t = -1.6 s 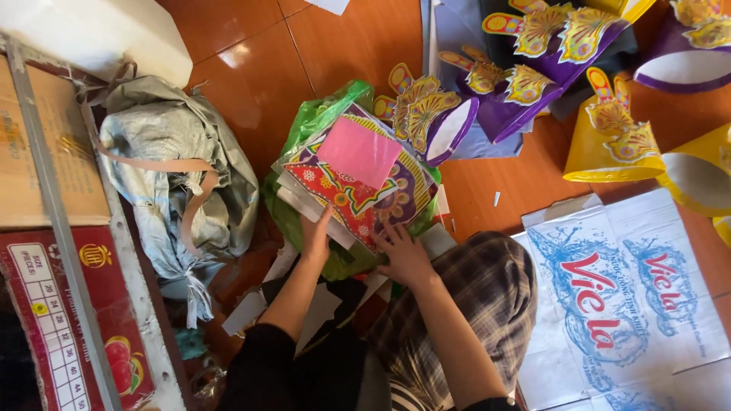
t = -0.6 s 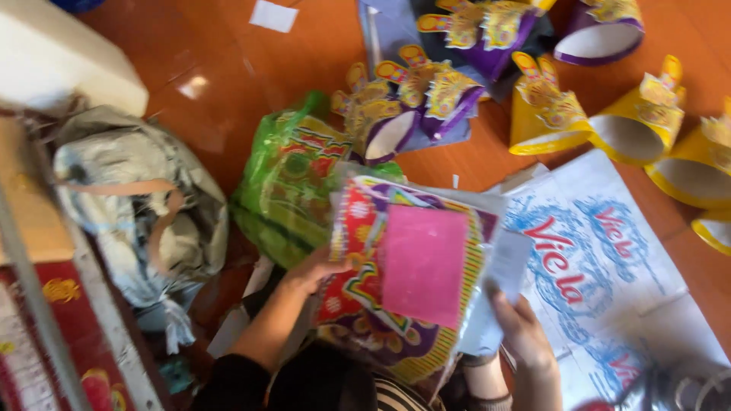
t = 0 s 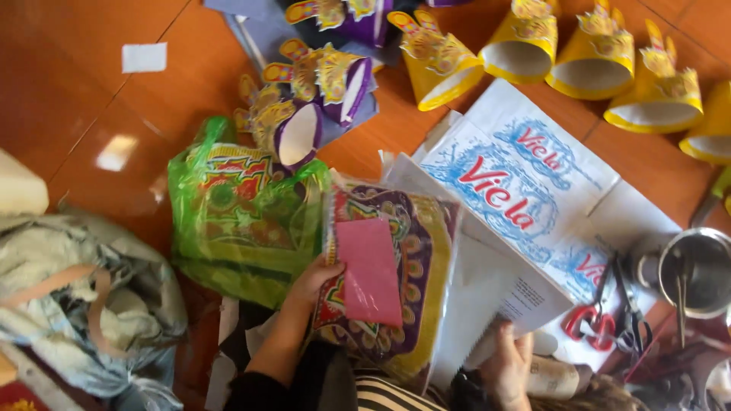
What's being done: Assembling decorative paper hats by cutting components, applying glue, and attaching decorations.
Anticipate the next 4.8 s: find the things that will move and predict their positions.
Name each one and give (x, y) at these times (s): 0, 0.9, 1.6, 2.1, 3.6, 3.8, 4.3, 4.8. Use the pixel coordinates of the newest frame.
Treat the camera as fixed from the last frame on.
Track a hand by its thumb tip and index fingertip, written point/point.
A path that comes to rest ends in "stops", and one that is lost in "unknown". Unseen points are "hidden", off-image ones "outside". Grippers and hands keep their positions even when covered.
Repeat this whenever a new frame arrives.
plastic packet of colorful decorative papers with pink sheet: (388, 280) (396, 251) (403, 253) (402, 248) (431, 262) (432, 266) (572, 289) outside
green plastic bag: (246, 217) (246, 217) (258, 220) (247, 202) (268, 222) (265, 227) (204, 285) (344, 286)
left hand: (342, 269)/(348, 251) (366, 248)/(349, 222) (235, 154)/(211, 139) (342, 228)/(331, 209) (238, 179)/(227, 174) (223, 230)/(213, 243) outside unknown
right hand: (506, 328)/(503, 314) (468, 254)/(486, 226) (442, 289)/(436, 274) (443, 283)/(435, 267) (458, 294)/(452, 290) (458, 294)/(453, 289) (593, 351)/(603, 341) outside

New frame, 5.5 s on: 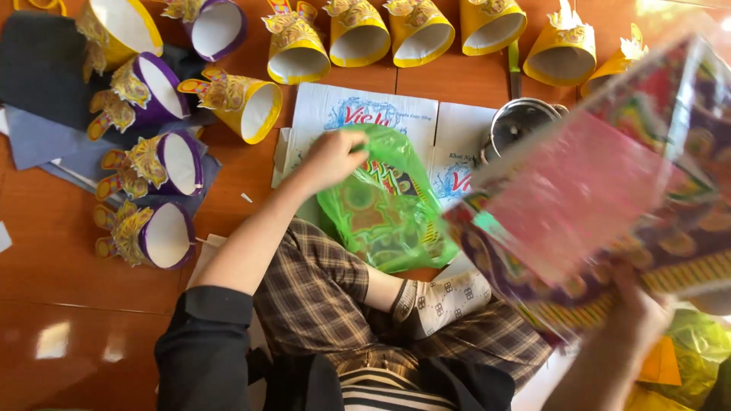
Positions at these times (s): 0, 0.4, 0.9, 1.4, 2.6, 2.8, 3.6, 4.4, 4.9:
plastic packet of colorful decorative papers with pink sheet: (594, 194) (480, 165) (483, 191) (451, 193) (406, 197) (425, 174) (395, 174) (391, 174) (389, 177)
green plastic bag: (386, 203) (372, 196) (377, 177) (373, 173) (393, 154) (424, 156) (411, 166) (392, 176) (400, 176)
left hand: (365, 155)/(362, 160) (408, 86)/(395, 90) (438, 68)/(434, 89) (429, 101)/(418, 104) (377, 235)/(358, 226) (399, 267)/(402, 243) (341, 213)/(341, 201) (451, 190)/(446, 190) (442, 185)/(436, 182)
right hand: (621, 268)/(639, 255) (477, 212)/(480, 209) (491, 222)/(497, 217) (475, 204)/(479, 202) (446, 200)/(452, 185) (464, 187)/(461, 175) (436, 201)/(443, 202) (455, 176)/(459, 172) (475, 162)/(471, 153)

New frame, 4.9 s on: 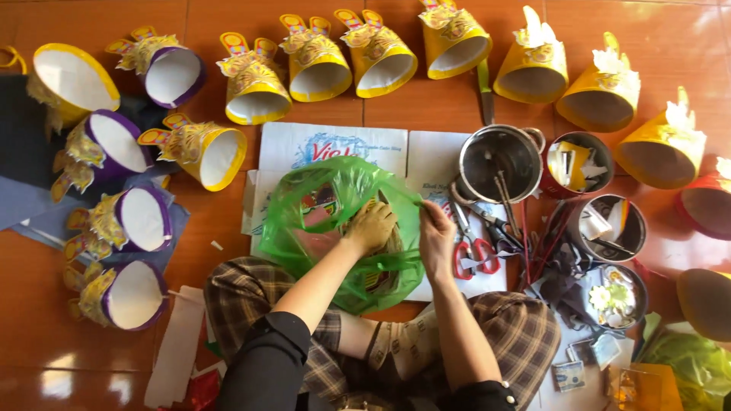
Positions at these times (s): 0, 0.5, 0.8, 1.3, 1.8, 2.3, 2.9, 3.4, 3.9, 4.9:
plastic packet of colorful decorative papers with pink sheet: (340, 223) (347, 222) (330, 235) stops
green plastic bag: (343, 232) (354, 226) (344, 238) (324, 225) stops
long red paper strip with pale back: (175, 346) (175, 346) (175, 346) (175, 346) (164, 340) (99, 362) (311, 268) (144, 371) (209, 343) (231, 339)
small gray paper square: hidden hidden hidden (191, 329) (191, 329) (191, 329) (191, 328) (89, 388) (192, 368) (202, 346)
left hand: (396, 225)/(391, 222) (344, 185)/(341, 181) (250, 250)/(257, 237) (135, 400)/(119, 389) (176, 358)/(149, 359) (110, 385)/(114, 381) (191, 326)/(170, 333) (101, 380)/(93, 371) (139, 401)/(131, 390) (218, 394)/(210, 394)
right hand: (419, 210)/(413, 202) (358, 257)/(349, 242) (335, 290)/(323, 281) (303, 299)/(291, 280) (302, 307)/(290, 294) (207, 377)/(178, 371) (327, 283)/(328, 268) (192, 389)/(170, 377) (216, 342)/(217, 320) (236, 350)/(243, 306)

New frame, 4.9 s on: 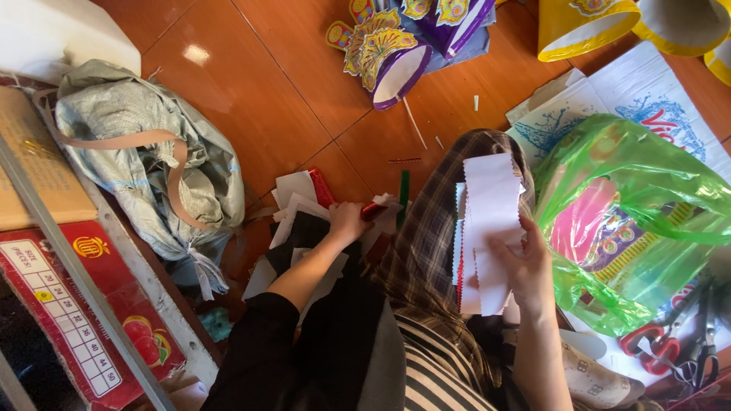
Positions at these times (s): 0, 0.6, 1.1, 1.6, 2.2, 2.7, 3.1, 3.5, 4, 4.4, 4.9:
green plastic bag: (628, 223) (628, 223) (628, 223) (628, 223) (628, 223) (628, 223) (628, 223) (619, 244) (633, 220) (613, 236) (613, 236)
long red paper strip with pale back: (489, 228) (486, 227) (509, 262) (674, 238) (512, 209) (542, 263) (710, 379) (587, 274) hidden hidden hidden
bunch of red glitter and white paper scraps: (375, 211) (364, 184) (490, 242) (505, 244) (564, 265) (652, 297) outside (619, 318) hidden hidden hidden
printed white sheet with red foil paper: (297, 194) (297, 194) (297, 194) (297, 194) (297, 194) (297, 194) (297, 194) (297, 194) (297, 194) (297, 194) (321, 162)
left hand: (373, 223)/(366, 215) (341, 174)/(328, 170) (418, 218)/(422, 202) (471, 217)/(481, 179) (496, 205)/(501, 182) (575, 242)/(588, 206) (576, 340)/(591, 289) (553, 324)/(541, 322) (564, 334)/(563, 336) (321, 197)/(300, 185) (299, 166)/(301, 157)
right hand: (487, 240)/(514, 214) (489, 257)/(498, 238) (496, 244)/(517, 197) (639, 321)/(657, 284) (505, 250)/(510, 245) (541, 267)/(544, 265) (681, 335)/(683, 336) (612, 275)/(611, 267) (623, 229)/(619, 234) (634, 285)/(650, 276) (632, 297)/(644, 276)

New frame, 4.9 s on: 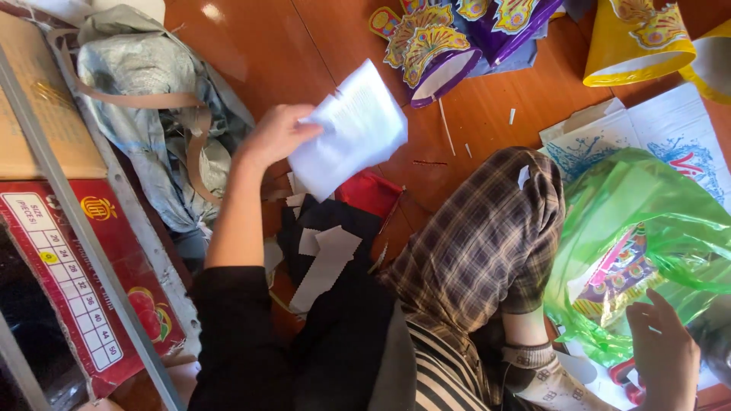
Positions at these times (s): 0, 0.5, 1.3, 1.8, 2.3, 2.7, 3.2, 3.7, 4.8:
printed white sheet with red foil paper: (348, 131) (354, 211) (435, 192) (442, 200) (445, 205) (446, 207) (445, 205) (437, 212) (698, 376)
black paper with pale offcuts: (329, 232) (329, 232) (320, 236) (331, 221) (341, 222) (349, 223) (347, 221) (334, 199) (611, 373)
long gray-white paper offcut: (324, 265) (324, 265) (324, 265) (332, 249) (335, 246) (343, 249) (347, 247) (325, 253) (325, 253)
left hand: (317, 136)/(320, 127) (351, 177)/(362, 174) (352, 217)/(343, 189) (323, 222)/(279, 193) (328, 220)/(304, 203) (334, 226)/(317, 211) (342, 228)/(330, 214) (324, 197)/(320, 178) (626, 262)/(630, 266)
right hand: (634, 313)/(649, 294) (609, 315)/(624, 289) (430, 224)/(437, 214) (440, 231)/(444, 223) (442, 234)/(446, 226) (442, 234)/(446, 227) (441, 234)/(445, 227) (432, 234)/(438, 225) (588, 338)/(602, 325)

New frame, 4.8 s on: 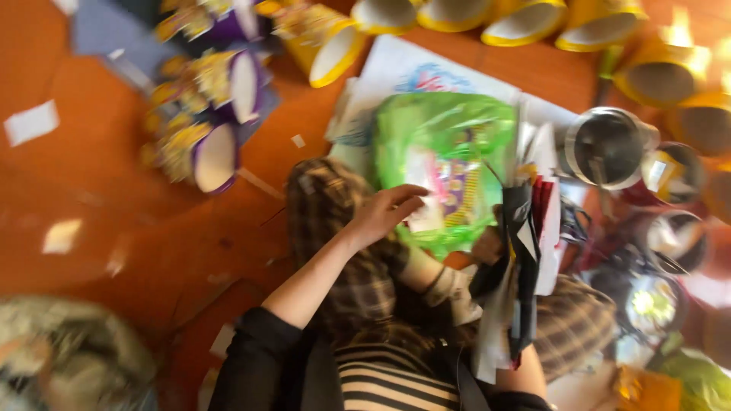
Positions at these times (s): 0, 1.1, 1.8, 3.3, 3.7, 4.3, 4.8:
green plastic bag: (445, 169) (460, 175) (448, 151) (442, 157) (442, 157) (442, 157) (425, 148)
printed white sheet with red foil paper: (543, 217) (467, 189) (436, 174) stops
black paper with pale offcuts: (516, 257) (438, 210) (487, 172) stops
long gray-white paper offcut: (257, 370) (257, 370) (257, 370) (513, 206) (449, 189) (460, 201) (460, 201)
small yellow-edged paper cutout: (223, 340) (223, 340) (223, 340) (223, 340) (223, 340) (223, 340) (170, 409)
left hand: (417, 199)/(428, 195) (427, 138)/(447, 111) (221, 279)/(216, 268) (319, 259)/(319, 250) (311, 257)/(313, 250) outside (237, 397)/(216, 386)
right hand: (485, 246)/(487, 227) (468, 176)/(471, 176) (422, 165)/(441, 142) (523, 194)/(526, 182) (453, 178)/(457, 156) (479, 143)/(481, 136) (490, 152)/(489, 147)

